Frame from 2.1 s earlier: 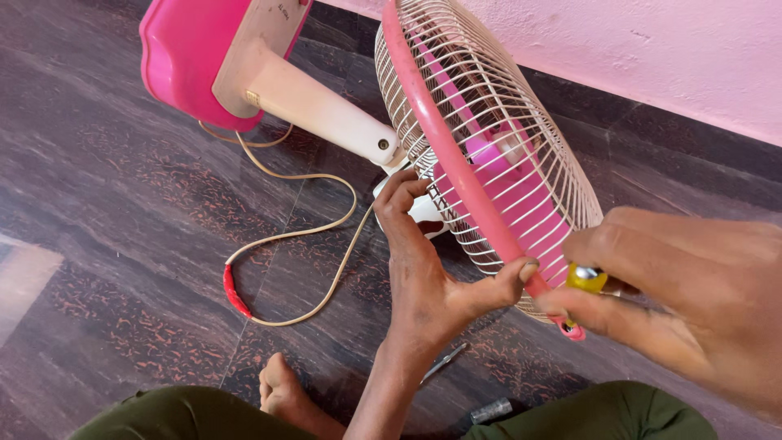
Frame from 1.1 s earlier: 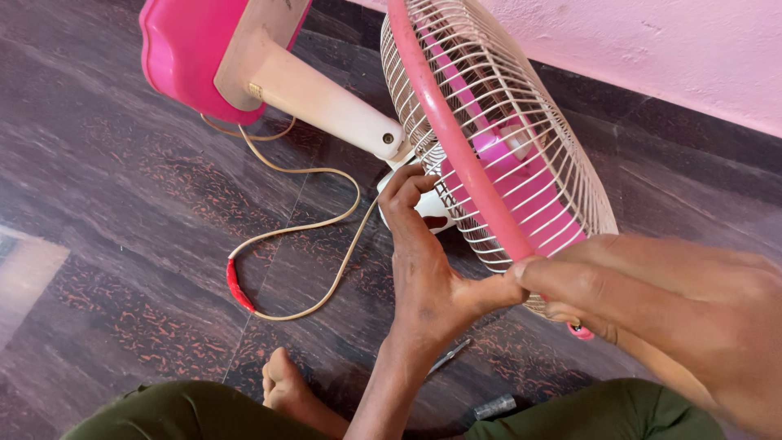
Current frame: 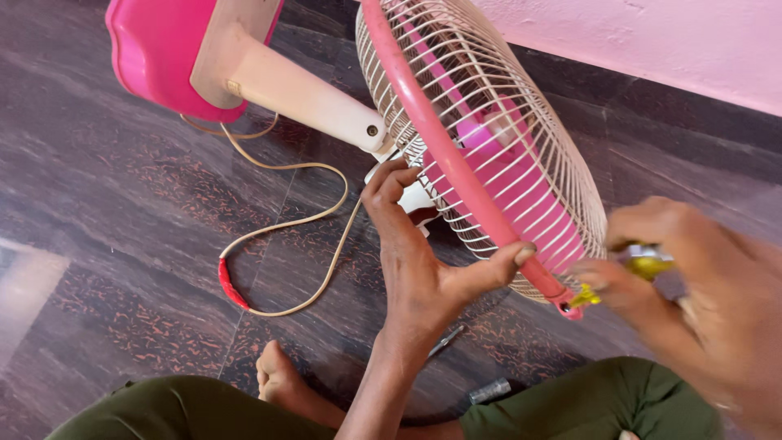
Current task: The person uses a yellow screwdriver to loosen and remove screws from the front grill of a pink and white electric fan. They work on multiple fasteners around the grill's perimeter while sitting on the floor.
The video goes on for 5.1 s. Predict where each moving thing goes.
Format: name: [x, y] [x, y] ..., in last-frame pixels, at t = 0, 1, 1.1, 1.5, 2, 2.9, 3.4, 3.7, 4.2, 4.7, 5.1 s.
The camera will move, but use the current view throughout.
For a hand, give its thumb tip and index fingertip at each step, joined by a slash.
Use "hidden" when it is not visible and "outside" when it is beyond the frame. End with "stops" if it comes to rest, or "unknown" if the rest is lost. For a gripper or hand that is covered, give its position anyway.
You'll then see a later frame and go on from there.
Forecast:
yellow screwdriver: [623, 276] [557, 273] [579, 240] [543, 160] [545, 170] [553, 175] [533, 176] [527, 175] [523, 182] [539, 184] [541, 186]
pink and white table fan: [413, 128] [424, 150] [423, 144] [422, 140] [427, 131] [458, 119] [443, 107] [431, 108] [439, 107] [461, 102] [474, 114]
left hand: [530, 252]/[414, 175] [520, 219]/[409, 157] [511, 209]/[404, 152] [544, 189]/[507, 150] [576, 170]/[535, 131] [561, 151]/[512, 103] [521, 158]/[478, 103] [509, 164]/[477, 104] [517, 167]/[479, 115] [521, 171]/[478, 114] [525, 175]/[482, 113]
right hand: [583, 273]/[615, 238] [550, 287]/[536, 251] [574, 256]/[557, 228] [557, 199]/[551, 166] [577, 260]/[607, 213] [569, 234]/[605, 229] [562, 229]/[601, 223] [556, 227]/[594, 225] [552, 231]/[590, 224] [556, 240]/[592, 229] [560, 242]/[595, 234]

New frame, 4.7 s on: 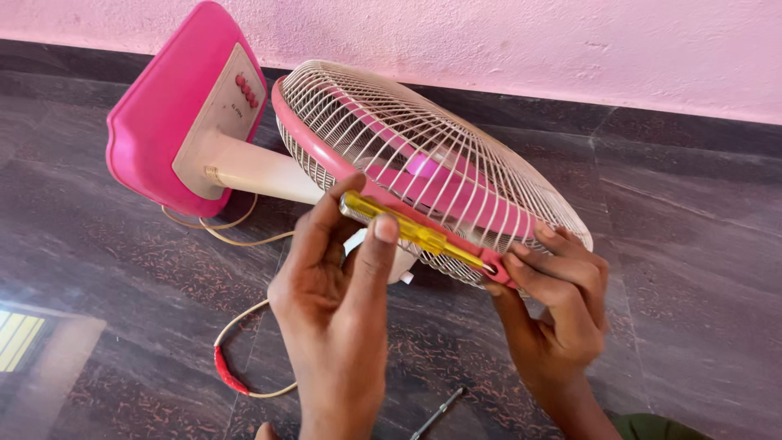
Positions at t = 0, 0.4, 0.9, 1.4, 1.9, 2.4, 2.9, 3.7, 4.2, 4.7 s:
yellow screwdriver: [415, 233] [418, 235] [417, 235] [417, 238] [420, 233] [415, 238] [417, 238] [416, 239] [418, 240] [415, 250]
pink and white table fan: [364, 161] [372, 171] [376, 171] [378, 173] [381, 169] [381, 172] [382, 169] [375, 170] stops
left hand: [382, 225]/[354, 176] [388, 229]/[352, 175] [378, 226]/[345, 178] [377, 216]/[356, 183] [384, 218]/[349, 175] [372, 212]/[349, 187] [377, 224]/[324, 174] [376, 224]/[348, 188] [373, 230]/[356, 191] [370, 233]/[342, 205]

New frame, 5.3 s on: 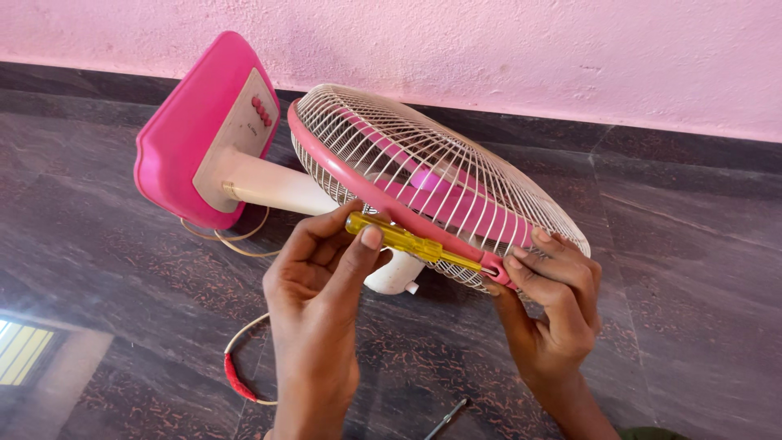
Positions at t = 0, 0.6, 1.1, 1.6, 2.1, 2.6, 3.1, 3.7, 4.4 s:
left hand: [367, 232]/[360, 204] [379, 232]/[360, 202] [379, 240]/[365, 197] [378, 228]/[362, 196] [375, 232]/[358, 209] [367, 241]/[359, 207] [372, 225]/[356, 203] [367, 233]/[356, 194] [386, 233]/[359, 201]

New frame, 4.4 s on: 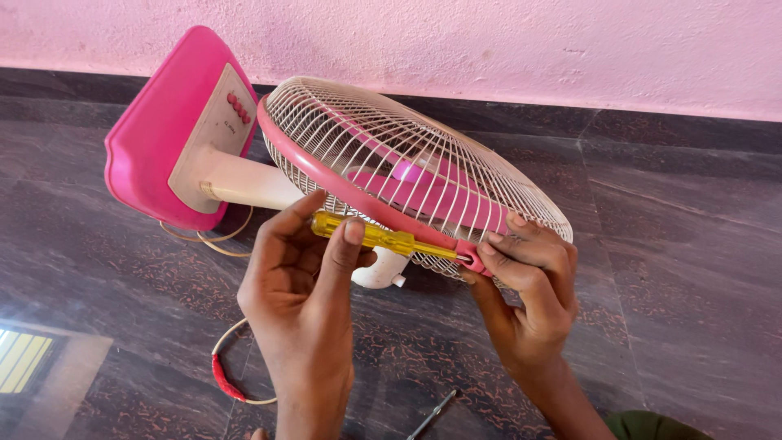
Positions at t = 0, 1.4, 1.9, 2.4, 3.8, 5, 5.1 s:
left hand: [352, 227]/[325, 195] [349, 228]/[326, 197] [350, 231]/[329, 189] [354, 226]/[327, 195] [344, 233]/[324, 195] [355, 238]/[344, 193] [355, 242]/[349, 197]

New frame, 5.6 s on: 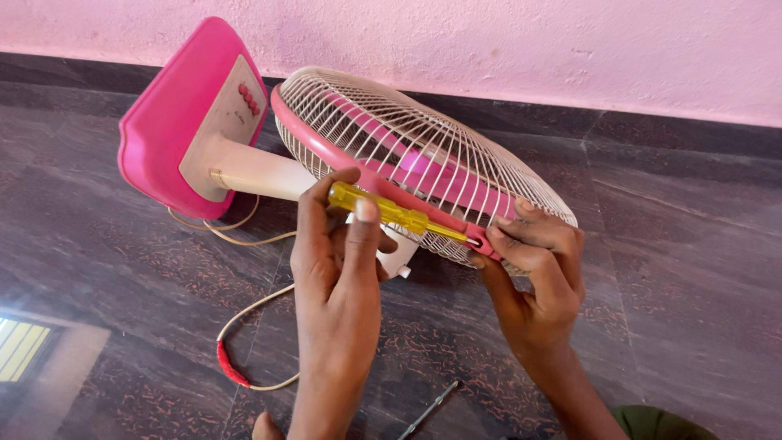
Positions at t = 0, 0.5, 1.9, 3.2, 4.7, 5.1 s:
left hand: [368, 210]/[361, 179] [362, 209]/[338, 188] [354, 208]/[335, 175] [359, 200]/[338, 156] [356, 211]/[356, 182] [356, 206]/[359, 185]

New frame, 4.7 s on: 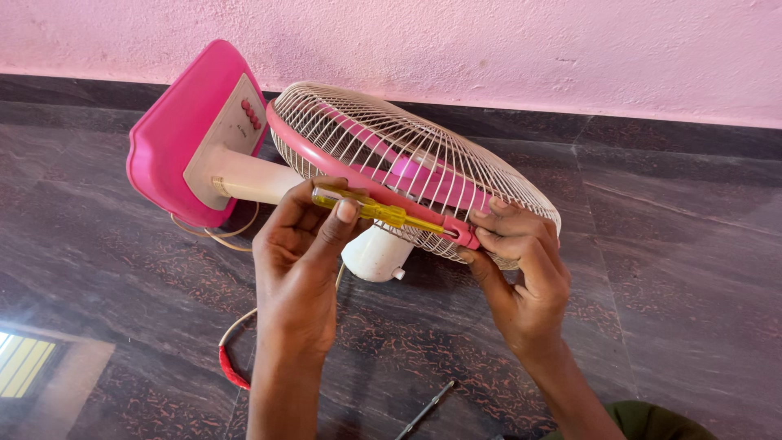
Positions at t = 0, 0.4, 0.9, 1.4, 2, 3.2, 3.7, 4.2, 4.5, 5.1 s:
left hand: [344, 207]/[344, 181] [344, 203]/[348, 184] [352, 200]/[330, 168] [339, 199]/[331, 178] [340, 204]/[334, 172] [349, 206]/[334, 168] [345, 202]/[325, 166] [342, 195]/[334, 179] [343, 201]/[330, 171] [341, 202]/[331, 168]

